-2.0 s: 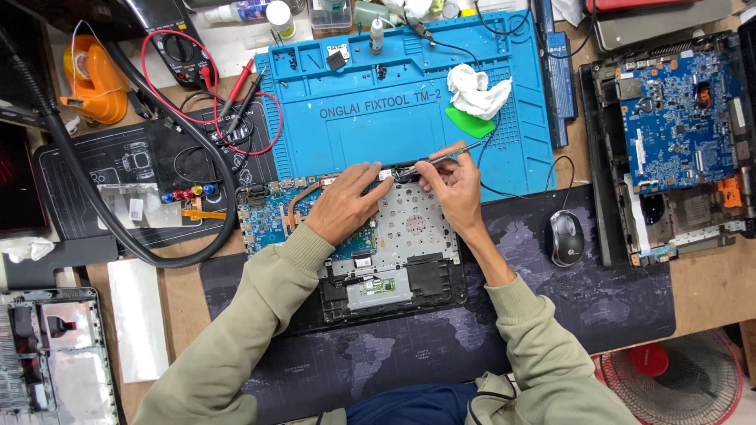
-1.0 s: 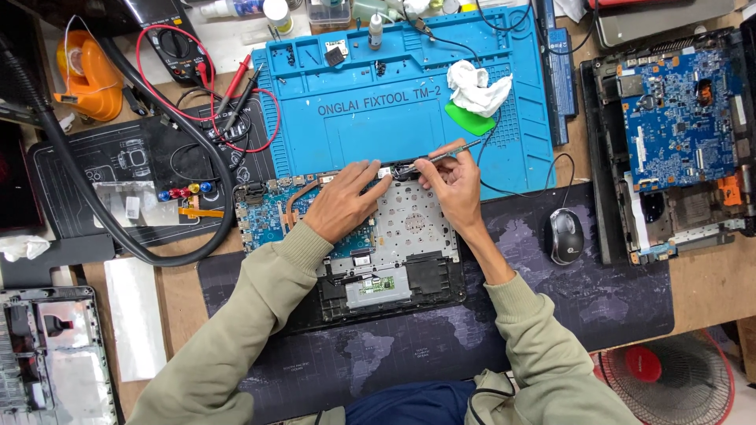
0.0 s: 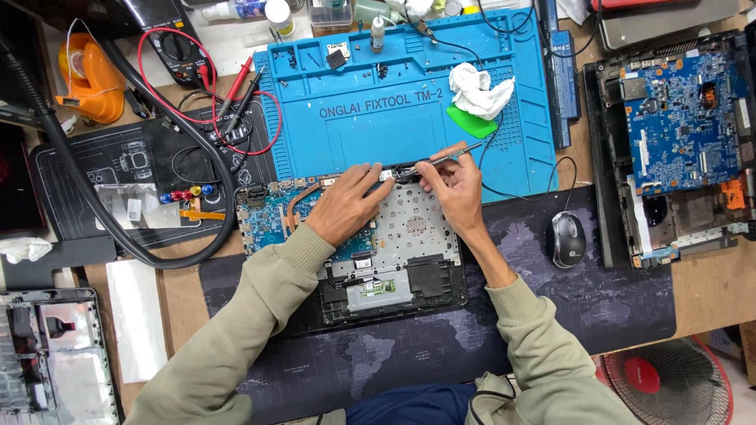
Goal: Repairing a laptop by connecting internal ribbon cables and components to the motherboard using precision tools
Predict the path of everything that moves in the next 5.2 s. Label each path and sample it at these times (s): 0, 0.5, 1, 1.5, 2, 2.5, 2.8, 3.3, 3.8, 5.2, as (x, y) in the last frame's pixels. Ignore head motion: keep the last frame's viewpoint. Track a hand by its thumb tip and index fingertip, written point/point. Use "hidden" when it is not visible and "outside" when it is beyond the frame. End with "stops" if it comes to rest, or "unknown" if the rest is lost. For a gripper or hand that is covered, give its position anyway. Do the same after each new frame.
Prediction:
metal tweezers: (443, 159) (453, 158) (457, 154) (454, 156) (465, 187) (478, 195) (498, 188) (500, 173) (516, 144) hidden
left hand: (377, 200)/(391, 182) (377, 197)/(393, 181) (374, 205)/(394, 182) (333, 210)/(346, 187) (235, 256)/(238, 236) (248, 260)/(255, 244) (266, 253)/(272, 240) (263, 228)/(273, 216) (250, 184)/(258, 172) (248, 152)/(260, 140)
right hand: (420, 165)/(431, 160) (434, 161)/(443, 157) (444, 157)/(449, 147) (463, 152)/(451, 135) (441, 197)/(450, 178) (472, 194)/(466, 182) (495, 179)/(487, 167) (488, 165)/(483, 153) (503, 139)/(490, 126) outside

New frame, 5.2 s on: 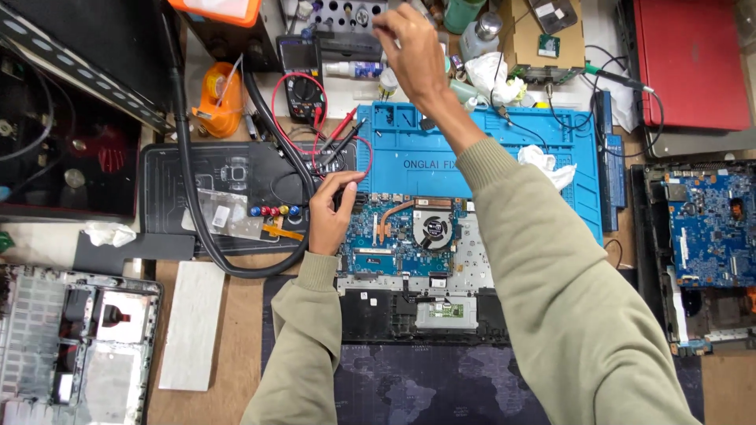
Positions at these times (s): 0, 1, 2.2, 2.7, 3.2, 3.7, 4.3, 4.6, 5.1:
opened laptop with blue motherboard and fan: (425, 267) (425, 267) (435, 228) stops
left hand: (353, 184)/(364, 176) (345, 245)/(348, 225) (346, 226)/(349, 208) (340, 231)/(347, 213) (347, 238)/(352, 220) (440, 327)/(448, 310) (414, 313)/(433, 305) (414, 312)/(433, 302) (421, 309)/(429, 310)
right hand: (375, 29)/(375, 24) (526, 272)/(533, 255) (534, 229)/(539, 232) (512, 238)/(518, 236) (513, 237)/(517, 233) (456, 199)/(467, 169) (428, 173)/(441, 164) (423, 165)/(442, 162) (419, 154)/(437, 149)

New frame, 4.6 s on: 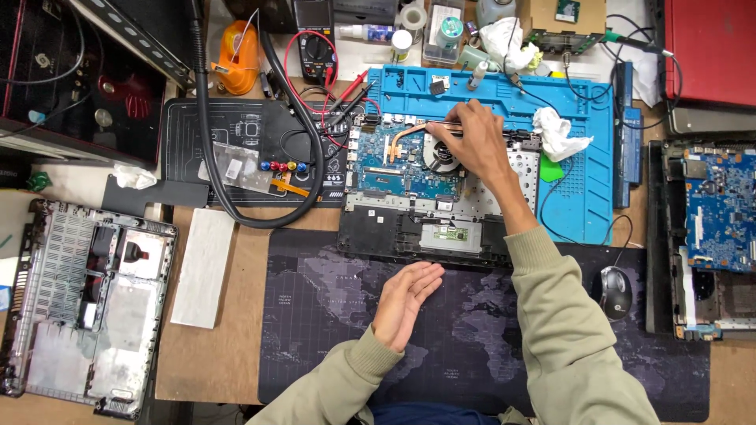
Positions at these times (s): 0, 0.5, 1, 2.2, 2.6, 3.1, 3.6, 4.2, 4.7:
small black wired speaker with connector lead: hidden hidden (275, 111) (314, 126) (425, 207) (415, 230) (382, 228) (334, 225) (345, 220)
small black wired speaker: hidden hidden (274, 110) (314, 125) (439, 205) (436, 240) (429, 253) (524, 246) (545, 232)
left hand: (411, 269)/(432, 263) (417, 265)/(425, 268) (282, 109)/(271, 92) (312, 137)/(312, 131) (421, 212)/(422, 206) (415, 249)/(417, 221) (404, 220)/(396, 208) (354, 220)/(337, 211) (361, 218)/(338, 206)
right hand: (429, 127)/(450, 127) (427, 117)/(445, 113) (345, 128)/(347, 119) (366, 161)/(363, 144) (470, 181)/(449, 191) (429, 254)/(429, 232) (404, 239)/(398, 226) (491, 251)/(500, 222) (547, 213)/(548, 202)

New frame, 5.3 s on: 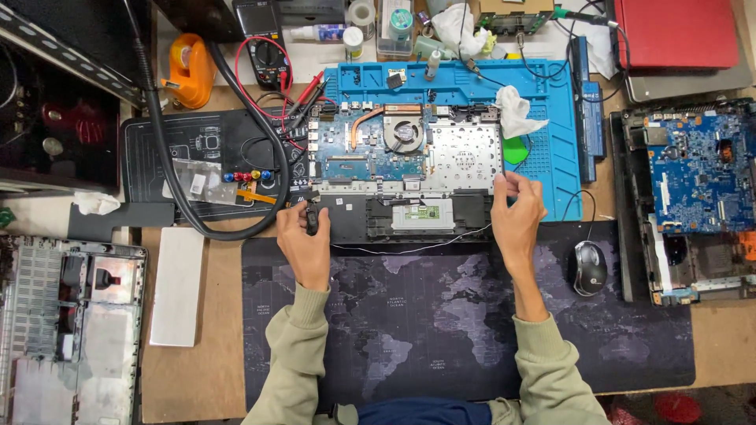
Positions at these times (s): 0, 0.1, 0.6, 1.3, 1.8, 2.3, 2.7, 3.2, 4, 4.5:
small black wired speaker: (509, 201) (507, 199) (483, 208) (466, 208) (464, 209) (466, 210) (490, 213) stops
left hand: (322, 211)/(305, 203) (320, 208)/(303, 201) (315, 220)/(300, 207) (315, 215)/(307, 206) (316, 216)/(307, 210) (294, 211)/(301, 212) (298, 217)/(300, 208) (298, 216)/(300, 207) (301, 215)/(302, 200) (316, 213)/(303, 201)
right hand: (499, 179)/(504, 177) (493, 181)/(499, 178) (463, 194)/(480, 172) (448, 196)/(456, 179) (447, 197)/(455, 180) (446, 198)/(453, 183) (367, 238)/(362, 225) (343, 230)/(319, 224) (333, 222)/(316, 218) (334, 220)/(325, 214)

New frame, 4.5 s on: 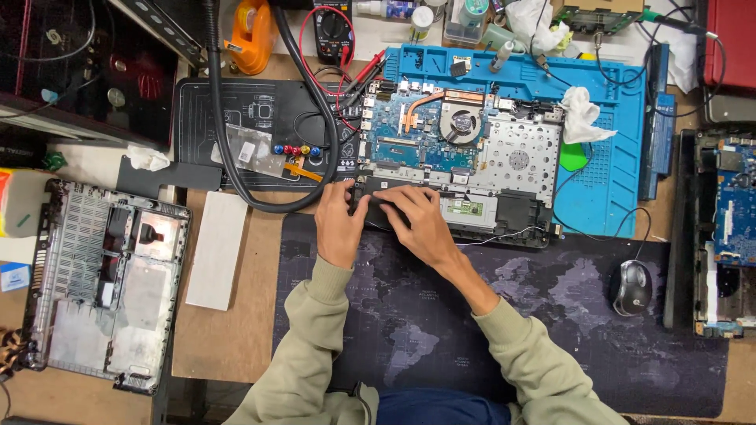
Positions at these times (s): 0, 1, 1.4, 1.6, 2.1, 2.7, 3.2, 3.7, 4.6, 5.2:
metal tweezers: hidden hidden hidden hidden hidden hidden outside (461, 177) (435, 205) (424, 209)
small black wired speaker with connector lead: (357, 198) (368, 195) (368, 193) (373, 191) (358, 182) (355, 184) (356, 185) (356, 182) (383, 212) (385, 213)
left hand: (363, 196)/(351, 182) (370, 196)/(358, 188) (370, 191)/(367, 182) (370, 190)/(368, 184) (357, 179)/(354, 171) (355, 183)/(351, 177) (359, 186)/(355, 174) (365, 184)/(352, 162) (379, 206)/(396, 204) (388, 212)/(397, 206)
right hand: (385, 206)/(377, 199) (385, 208)/(381, 201) (387, 205)/(381, 196) (398, 198)/(389, 189) (422, 137)/(416, 125) outside outside (468, 170)/(457, 160) (417, 212)/(419, 203) (410, 215)/(414, 207)

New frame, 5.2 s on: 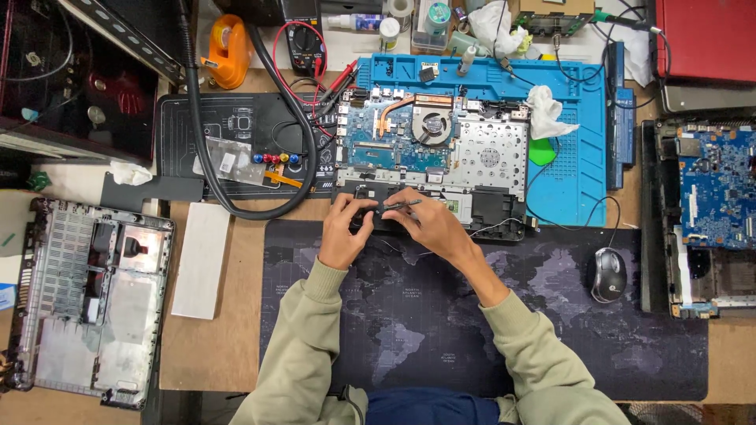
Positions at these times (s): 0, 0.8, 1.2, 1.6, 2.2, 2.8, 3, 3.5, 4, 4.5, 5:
metal tweezers: (399, 205) (439, 191) (456, 177) (467, 183) (485, 182) (484, 197) (485, 202) stops
small black wired speaker with connector lead: (364, 214) (366, 201) (370, 192) (391, 176) (400, 176) (398, 180) (398, 182) (400, 182) (403, 184) stops
left hand: (368, 212)/(375, 206) (376, 212)/(377, 214) (379, 202)/(382, 205) (396, 182)/(403, 187) (405, 183)/(411, 189) (402, 191)/(412, 196) (403, 191)/(413, 197) (406, 193)/(415, 198) (408, 195)/(418, 200) (408, 197)/(417, 200) (414, 201)/(421, 200)
right hand: (386, 213)/(389, 204) (417, 193)/(420, 189) (444, 178)/(439, 172) (454, 184)/(447, 177) (479, 182)/(480, 173) (464, 200)/(468, 188) (462, 203)/(469, 193) (464, 205)/(470, 195) (461, 205)/(467, 198) (461, 204)/(465, 200) (473, 202)/(477, 198)

